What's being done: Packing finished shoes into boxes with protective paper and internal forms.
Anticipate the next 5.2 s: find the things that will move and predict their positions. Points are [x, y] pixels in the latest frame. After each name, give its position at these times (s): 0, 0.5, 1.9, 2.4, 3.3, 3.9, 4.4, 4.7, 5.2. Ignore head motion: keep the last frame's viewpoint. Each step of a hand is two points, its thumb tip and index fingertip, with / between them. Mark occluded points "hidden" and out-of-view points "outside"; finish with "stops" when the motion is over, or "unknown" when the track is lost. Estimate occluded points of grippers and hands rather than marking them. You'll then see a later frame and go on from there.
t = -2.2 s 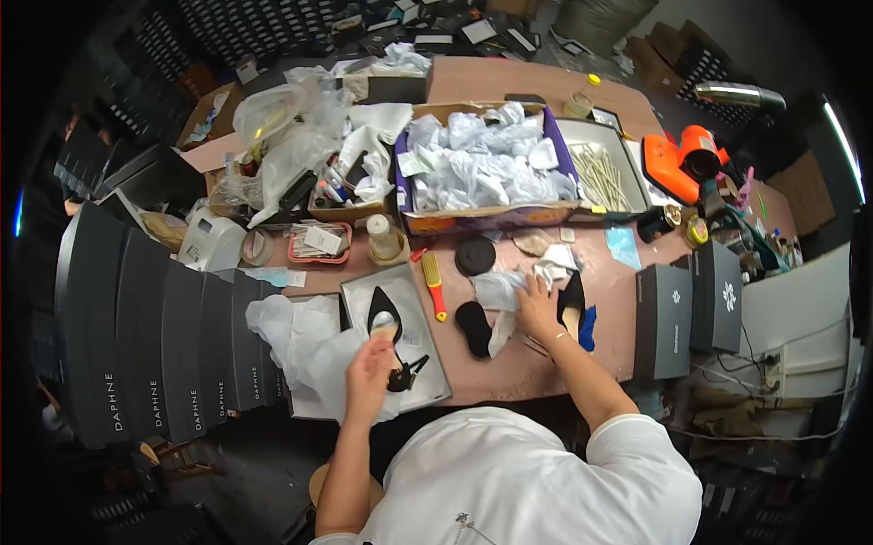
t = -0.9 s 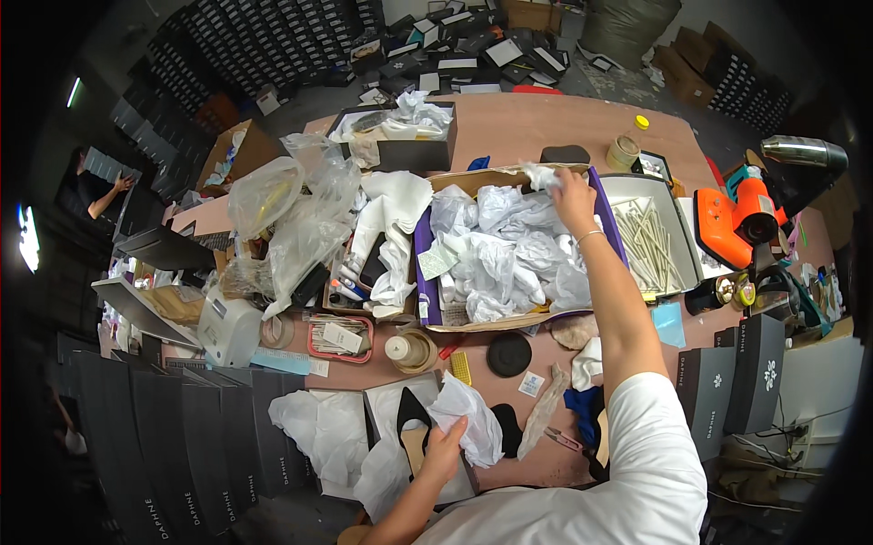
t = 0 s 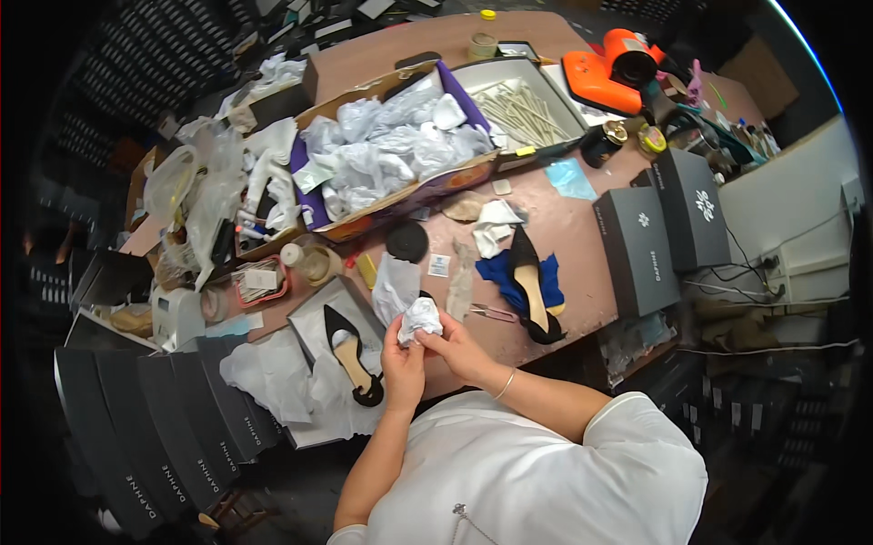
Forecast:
black pointed high-heel shoe: [349, 356] [349, 356] [349, 356] [349, 356] [349, 356] [359, 346] [370, 367] [365, 381] [347, 403]
black pointed high-heel shoe: [532, 286] [534, 284] [358, 371] [326, 389] [371, 361] [401, 355] [408, 346] [405, 361] [412, 373]
crumpled white paper wad: [420, 320] [527, 278] [340, 344] [314, 366] [372, 345] [397, 344] [408, 321] [408, 339] hidden
loose white tissue paper: [396, 287] [396, 287] [396, 287] [355, 161] hidden hidden hidden hidden hidden
left hand: [420, 332]/[406, 313] [523, 321]/[511, 308] [379, 392]/[379, 363] [359, 414]/[350, 388] [370, 383]/[369, 363] [374, 362]/[356, 355] [364, 404]/[360, 384] [361, 411]/[358, 389] [381, 425]/[390, 392]
right hand: [418, 333]/[413, 313] [539, 287]/[535, 273] [433, 322]/[417, 265] [370, 196]/[359, 173] [399, 367]/[390, 355] [429, 364]/[423, 350] [431, 356]/[422, 345] [425, 369]/[419, 356] [423, 376]/[404, 379]

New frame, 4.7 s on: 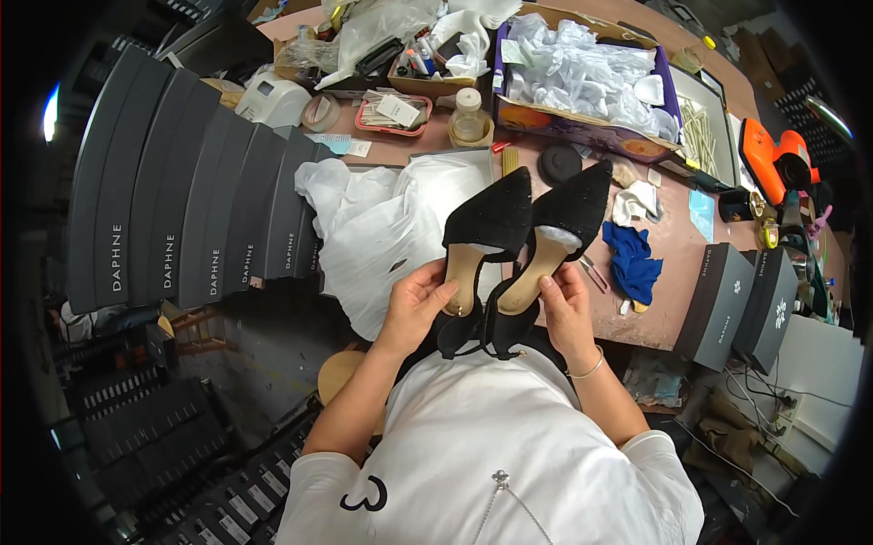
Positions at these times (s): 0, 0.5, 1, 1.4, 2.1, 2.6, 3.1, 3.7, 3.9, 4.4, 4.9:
black pointed high-heel shoe: [475, 256] [438, 269] [454, 284] [463, 274] [470, 273] [448, 260] [411, 250] [409, 262] [405, 265] [409, 256] [488, 229]
black pointed high-heel shoe: [548, 255] [558, 268] [526, 278] [523, 273] [530, 264] [602, 238] [603, 258] stops
crumpled white paper wad: [558, 237] hidden hidden hidden hidden [603, 230] [592, 236] stops
white fabric shoe bag: [341, 198] [341, 198] [341, 198] [341, 198] [341, 198] [341, 198] [341, 198] [341, 198] [341, 198] [341, 198] [326, 187]
left hand: [454, 283]/[458, 261] [467, 308]/[486, 282] [457, 335]/[485, 327] [464, 304]/[492, 317] [441, 261]/[500, 311] [436, 239]/[474, 243] [408, 256]/[431, 243] [432, 273]/[435, 260] [428, 276]/[429, 265] [438, 276]/[440, 263] [343, 210]/[333, 206]
right hand: [543, 278]/[540, 263] [550, 281]/[512, 277] [529, 331]/[497, 326] [531, 310]/[497, 311] [533, 302]/[501, 303] [598, 260]/[608, 250] [484, 325]/[491, 279] [464, 285]/[455, 264] [487, 287]/[486, 279] [456, 324]/[448, 278] [496, 326]/[492, 260]

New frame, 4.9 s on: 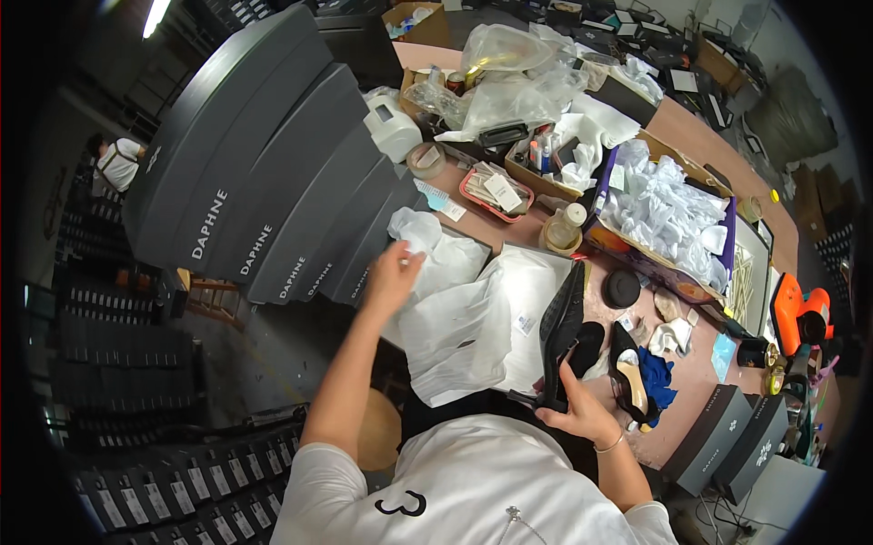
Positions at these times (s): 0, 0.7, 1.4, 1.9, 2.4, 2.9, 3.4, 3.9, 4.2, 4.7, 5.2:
black pointed high-heel shoe: [558, 334] [618, 342] [622, 369] [612, 360] [568, 372] [551, 416] [569, 381] [578, 404] [575, 399] [599, 363] [581, 388]
white fabric shoe bag: [426, 243] [512, 301] [508, 280] [472, 344] [516, 301] [532, 320] [532, 341] [534, 363] [588, 331] [596, 349] [582, 385]
left hand: [430, 268]/[418, 258] [499, 369]/[500, 349] [476, 265]/[475, 257] [474, 252]/[471, 247] [531, 354]/[533, 330] [537, 332]/[545, 323] [557, 314]/[560, 304] [583, 345]/[582, 331] [557, 387]/[574, 378] [555, 413]/[575, 405] [556, 445]/[580, 439]
right hand: [537, 415]/[550, 359] [585, 407]/[601, 353] [588, 422]/[610, 373] [590, 422]/[599, 367] [565, 416]/[560, 377] [562, 450]/[541, 413] [594, 396]/[569, 366] [612, 407]/[575, 387] [569, 411]/[569, 377] [571, 404]/[567, 379] [566, 401]/[576, 372]

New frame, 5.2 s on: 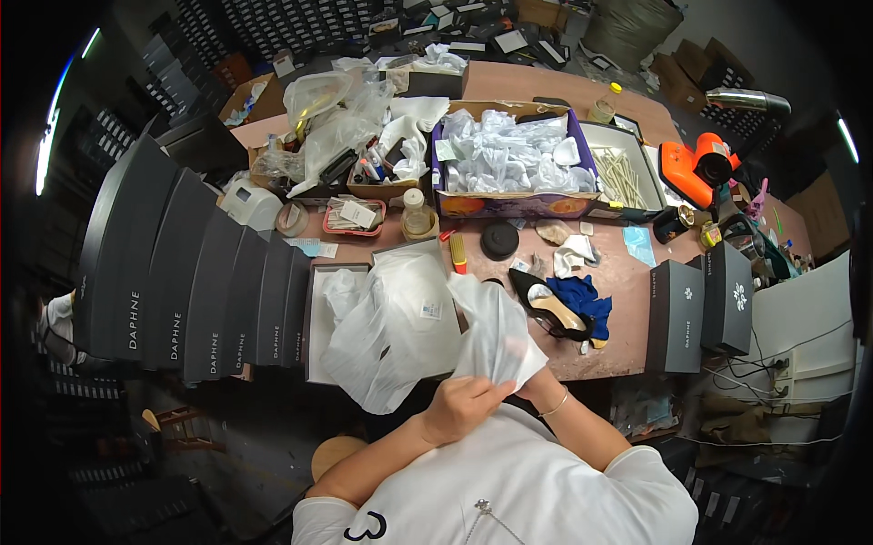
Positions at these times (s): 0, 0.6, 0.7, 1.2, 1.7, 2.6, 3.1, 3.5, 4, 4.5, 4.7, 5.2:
black pointed high-heel shoe: [494, 337] [467, 337] [470, 321] [474, 319] [436, 290] [513, 301] [526, 280] [500, 249] [415, 310] [428, 300] [410, 320] [425, 329]
white fabric shoe bag: [494, 334] [464, 330] [463, 314] [471, 315] [429, 284] [507, 302] [525, 277] [497, 250] [415, 310] [426, 301] [410, 320] [425, 329]
long translucent white wrapping sheet: [389, 327] [389, 327] [389, 327] [389, 327] [389, 327] [385, 324] [400, 306] [397, 306] [398, 321] [398, 322] [401, 316] [427, 315]
left hand: [494, 395]/[509, 378] [404, 322]/[388, 298] [446, 361]/[435, 327] [467, 387]/[495, 359] [411, 320]/[417, 308] [421, 311]/[421, 308] [405, 358]/[401, 330] [417, 338]/[421, 319] [341, 363]/[316, 356] [307, 324]/[309, 322] [321, 315]/[327, 312] [335, 343]/[341, 347]
right hand: [485, 355]/[481, 325] [466, 369]/[470, 330] [462, 362]/[469, 324] [498, 323]/[475, 308] [456, 353]/[457, 307] [507, 335]/[498, 311] [527, 269]/[521, 262] [500, 288]/[494, 263] [422, 342]/[430, 328] [425, 333]/[429, 320] [420, 357]/[423, 335] [549, 296]/[551, 275]

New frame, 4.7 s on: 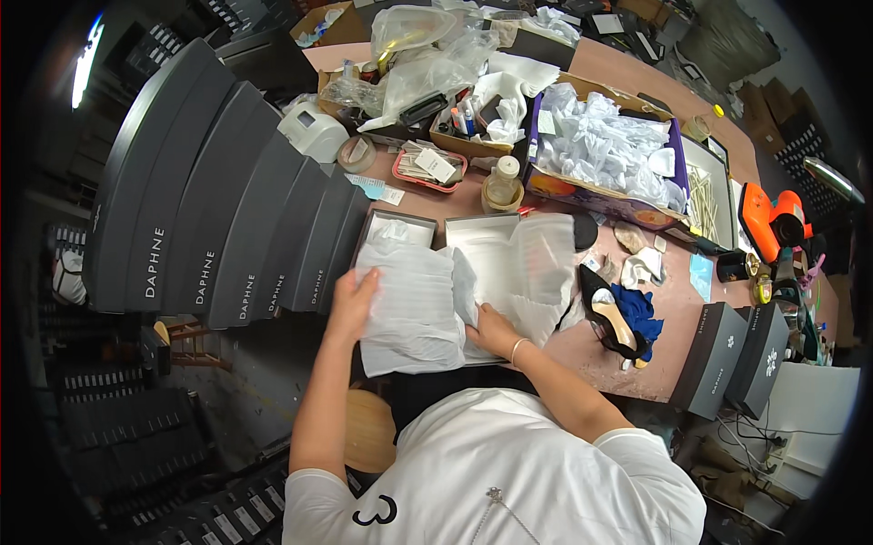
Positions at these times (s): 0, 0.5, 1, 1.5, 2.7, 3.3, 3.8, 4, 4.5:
black pointed high-heel shoe: [465, 292] [485, 310] [487, 287] [470, 311] hidden hidden hidden hidden hidden
black pointed high-heel shoe: [611, 316] [611, 316] [611, 316] [611, 316] [471, 324] [470, 311] [515, 310] [488, 339] [480, 358]
crumpled white paper wad: [602, 297] [602, 297] [602, 297] [602, 297] [462, 301] [490, 307] hidden hidden hidden
white fabric shoe bag: [465, 292] [485, 310] [487, 287] [470, 311] hidden hidden hidden hidden hidden
white fabric shoe bag: [393, 233] [393, 233] [393, 233] [393, 233] [393, 233] [393, 233] [393, 233] [392, 267] [410, 317]
long translucent white wrapping sheet: [464, 293] [494, 298] [484, 297] [508, 284] [533, 284] stops
left hand: [374, 273]/[380, 270] [385, 307]/[390, 311] [371, 295]/[391, 305] [436, 305]/[453, 299] [471, 317]/[490, 323] [454, 330]/[446, 315] [419, 334]/[411, 307] [399, 303]/[398, 287] [375, 300]/[379, 286]
right hand: [465, 331]/[472, 309] [611, 304]/[618, 282] [486, 325]/[493, 291] [529, 327]/[545, 295] [527, 344]/[517, 340] [498, 377]/[491, 321] [530, 379]/[518, 330] [531, 389]/[503, 348] [501, 381]/[480, 360]

